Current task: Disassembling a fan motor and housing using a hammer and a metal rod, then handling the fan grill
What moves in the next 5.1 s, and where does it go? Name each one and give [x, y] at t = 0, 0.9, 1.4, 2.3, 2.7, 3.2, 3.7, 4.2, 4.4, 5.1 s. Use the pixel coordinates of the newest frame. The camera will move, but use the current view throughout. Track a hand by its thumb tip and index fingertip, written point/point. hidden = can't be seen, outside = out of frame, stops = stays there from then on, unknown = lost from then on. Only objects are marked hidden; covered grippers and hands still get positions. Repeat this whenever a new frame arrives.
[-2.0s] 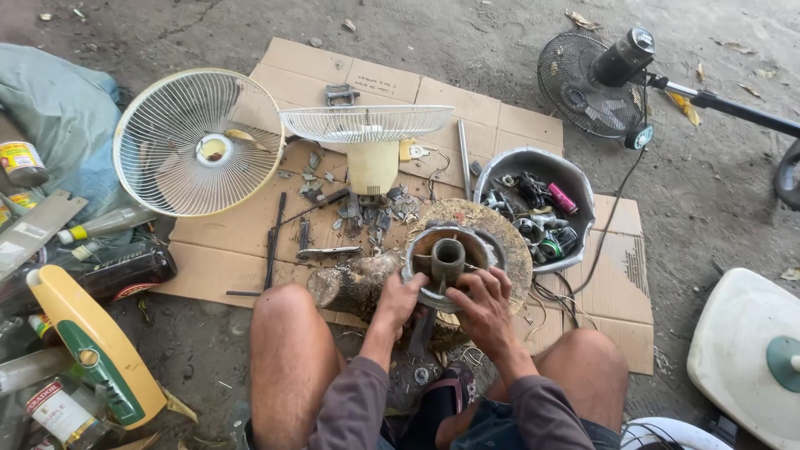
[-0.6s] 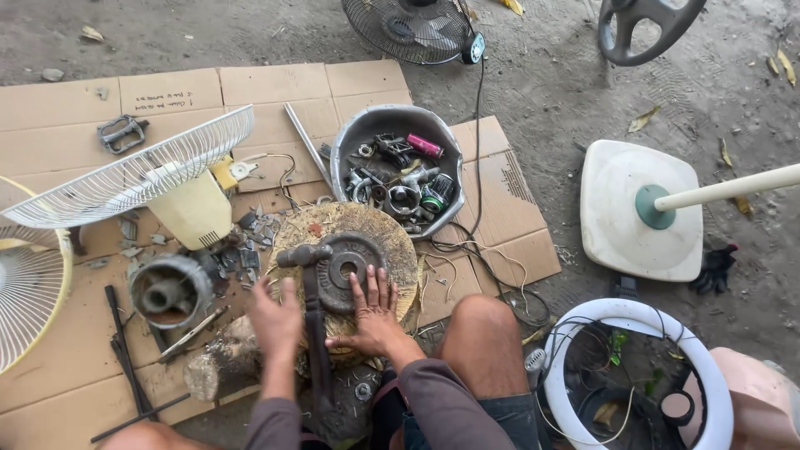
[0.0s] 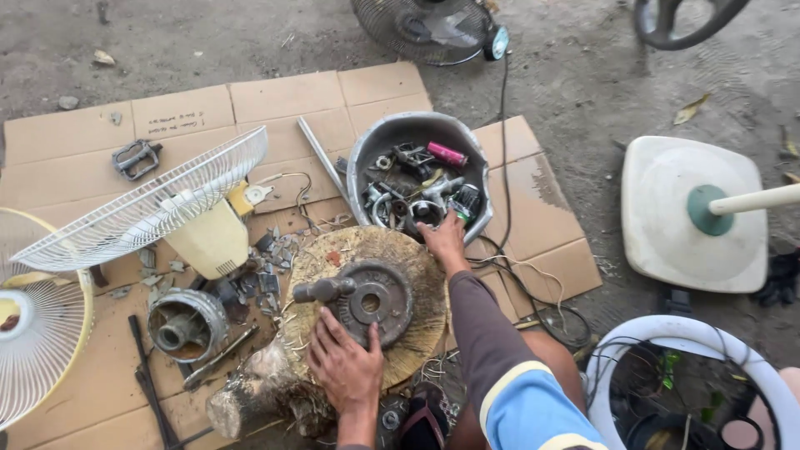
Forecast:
metal piston: [426, 215] [448, 182] [382, 356] [394, 350] [368, 327] [384, 321] [389, 325] [395, 323] [393, 319] [390, 309]
left hand: [375, 324]/[321, 309] [396, 318]/[338, 295] [379, 423]/[358, 349] [407, 421]/[364, 367] [366, 379]/[358, 363] [387, 395]/[358, 370] [377, 405]/[362, 357] [370, 385]/[366, 361] [369, 382]/[366, 361] [342, 399]/[317, 382]
right hand: [419, 225]/[452, 208] [454, 195]/[445, 169] outside/[399, 345] [421, 375]/[381, 344] [447, 329]/[389, 314] [414, 325]/[386, 305] [397, 356]/[412, 298] [381, 368]/[422, 290] [383, 360]/[425, 288] [375, 333]/[417, 293]

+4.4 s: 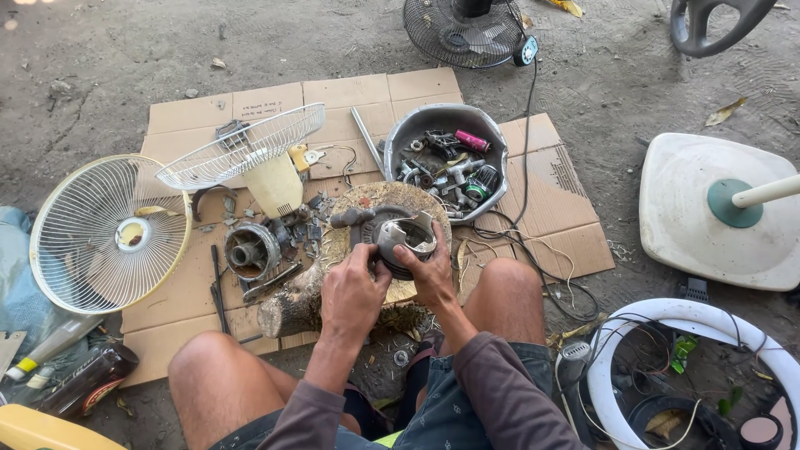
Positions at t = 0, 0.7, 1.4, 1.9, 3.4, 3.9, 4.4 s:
steel knife blade: hidden hidden hidden hidden [350, 277] [378, 252] [377, 259]
left hand: [376, 264]/[377, 253] [361, 317]/[343, 304] [320, 267]/[318, 264] [301, 239]/[281, 226] [352, 304]/[327, 308] [366, 299]/[365, 273] [365, 286]/[376, 257]
right hand: [388, 248]/[432, 219] [387, 244]/[428, 230] [387, 257]/[416, 239] [394, 241]/[420, 221] [399, 230]/[401, 243] [419, 224]/[410, 241] [423, 222]/[411, 237]

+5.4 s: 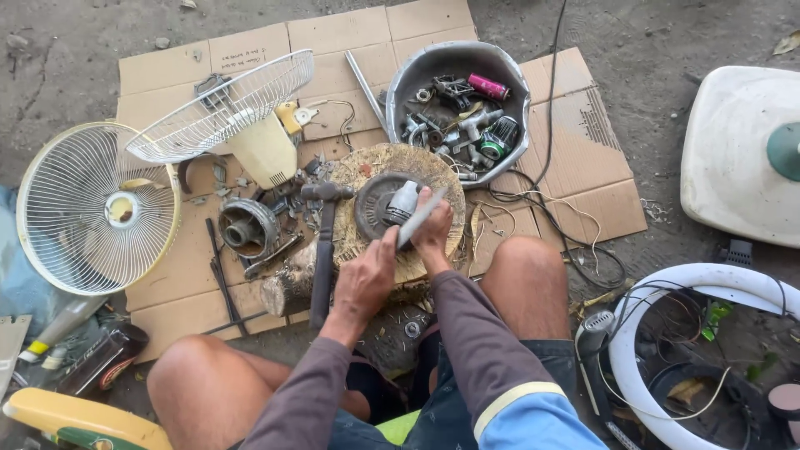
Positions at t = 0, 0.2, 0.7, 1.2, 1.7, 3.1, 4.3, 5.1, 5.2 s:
metal piston: [401, 205] [405, 207] [401, 208] [406, 205] [405, 206] [419, 217] [401, 214] [404, 207] [394, 210]
steel knife blade: [416, 222] [368, 219] [430, 228] [392, 213] [428, 225] [337, 296] [346, 282] [357, 242] [363, 243]
left hand: [383, 248]/[392, 226] [350, 263]/[355, 240] [395, 252]/[407, 227] [370, 249]/[371, 243] [397, 247]/[402, 234] [340, 287]/[341, 278] [332, 277]/[353, 272] [343, 282]/[344, 260] [348, 282]/[346, 262]
right hand: [426, 190]/[413, 215] [425, 193]/[415, 218] [424, 195]/[413, 214] [428, 190]/[416, 207] [425, 197]/[415, 204] [445, 191]/[428, 186] [419, 189]/[423, 202] [426, 195]/[414, 192] [408, 188]/[398, 201]

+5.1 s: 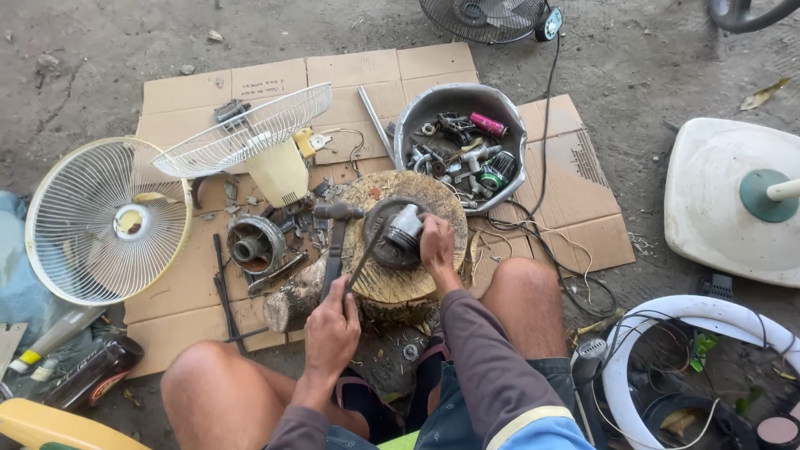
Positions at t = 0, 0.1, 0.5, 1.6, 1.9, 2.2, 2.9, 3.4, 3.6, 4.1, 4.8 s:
steel knife blade: [362, 259] [367, 260] [379, 262] [376, 244] [384, 248] [391, 258] [386, 245] [387, 242] [387, 236] [390, 246] [396, 251]
left hand: [348, 295]/[349, 275] [352, 296]/[351, 277] [361, 293]/[365, 281] [369, 278]/[369, 265] [361, 288]/[366, 280] [378, 281]/[382, 270] [367, 283]/[369, 279] [374, 275]/[371, 261] [376, 267]/[372, 256] [382, 276]/[382, 255] [378, 269]/[381, 273]
right hand: [426, 218]/[414, 216] [411, 210]/[400, 223] [418, 217]/[411, 239] [419, 210]/[410, 230] [420, 212]/[409, 230] [423, 211]/[411, 233] [421, 213]/[413, 233] [420, 214]/[413, 235] [422, 214]/[416, 235] [403, 218]/[406, 234] [433, 215]/[418, 238]

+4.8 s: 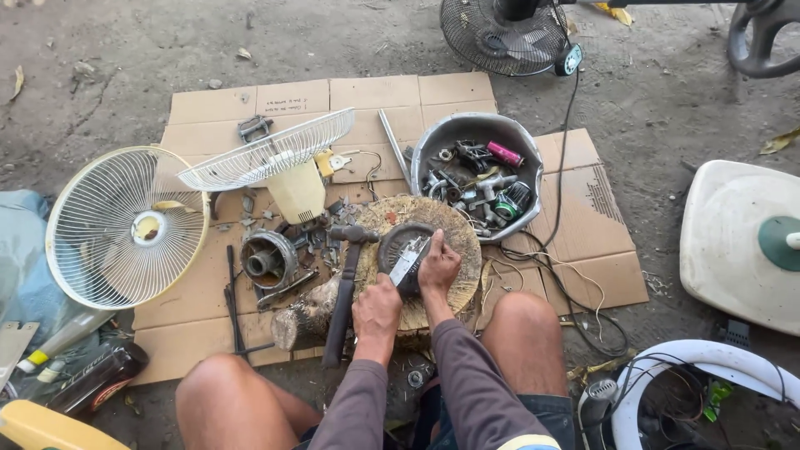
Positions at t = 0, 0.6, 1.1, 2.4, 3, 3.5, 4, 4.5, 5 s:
metal piston: [415, 259] [431, 260] [445, 253] [427, 247] [423, 249] [427, 253] [427, 247] [426, 256] [430, 256]
steel knife blade: [401, 267] [380, 283] [396, 273] [388, 272] [370, 270] [377, 283] [378, 310] [404, 327] [414, 288]
left hand: [383, 285]/[386, 289] [384, 294]/[385, 312] [394, 294]/[386, 296] [382, 300]/[383, 282] [378, 300]/[371, 266] [401, 351]/[401, 274] [382, 313]/[384, 318] [396, 307]/[391, 287] [410, 303]/[413, 298]
right hand: [440, 235]/[424, 256] [461, 241]/[450, 251] [473, 232]/[468, 229] [447, 230]/[434, 242] [445, 237]/[433, 264] [444, 247]/[428, 252] [435, 244]/[419, 252] [427, 239]/[427, 258] [426, 241]/[427, 261]

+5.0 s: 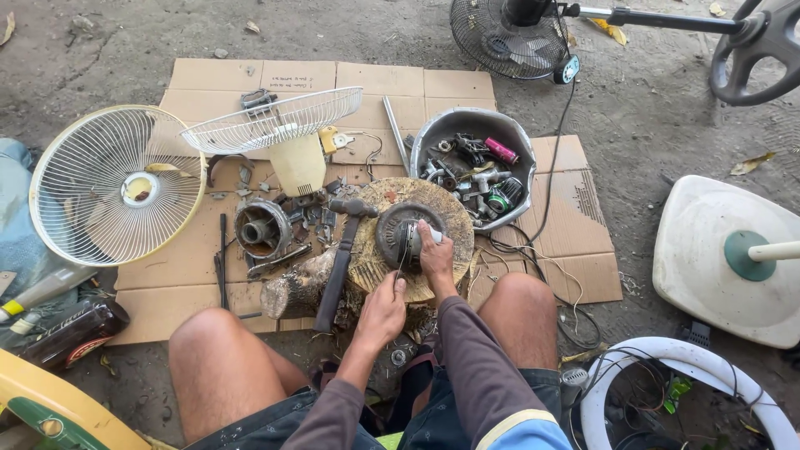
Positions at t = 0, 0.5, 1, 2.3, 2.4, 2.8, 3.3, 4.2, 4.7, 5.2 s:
steel knife blade: [401, 265] [401, 257] [399, 251] [366, 270] [367, 269] [371, 276] [370, 281] [392, 270] [399, 254] [366, 277]
left hand: [397, 278]/[399, 275] [399, 276]/[400, 276] [400, 276]/[395, 273] [364, 283]/[372, 292] [366, 285]/[374, 294] [368, 286]/[379, 296] [370, 287]/[380, 298] [383, 288]/[394, 289] [412, 279]/[407, 268] [364, 294]/[363, 287]
right hand: [415, 223]/[415, 242] [415, 221]/[413, 241] [419, 226]/[415, 246] [400, 248]/[428, 246] [401, 252]/[444, 221] [412, 251]/[438, 204] [410, 263]/[414, 219] [394, 261]/[431, 226] [399, 263]/[425, 223] [417, 272]/[431, 225]

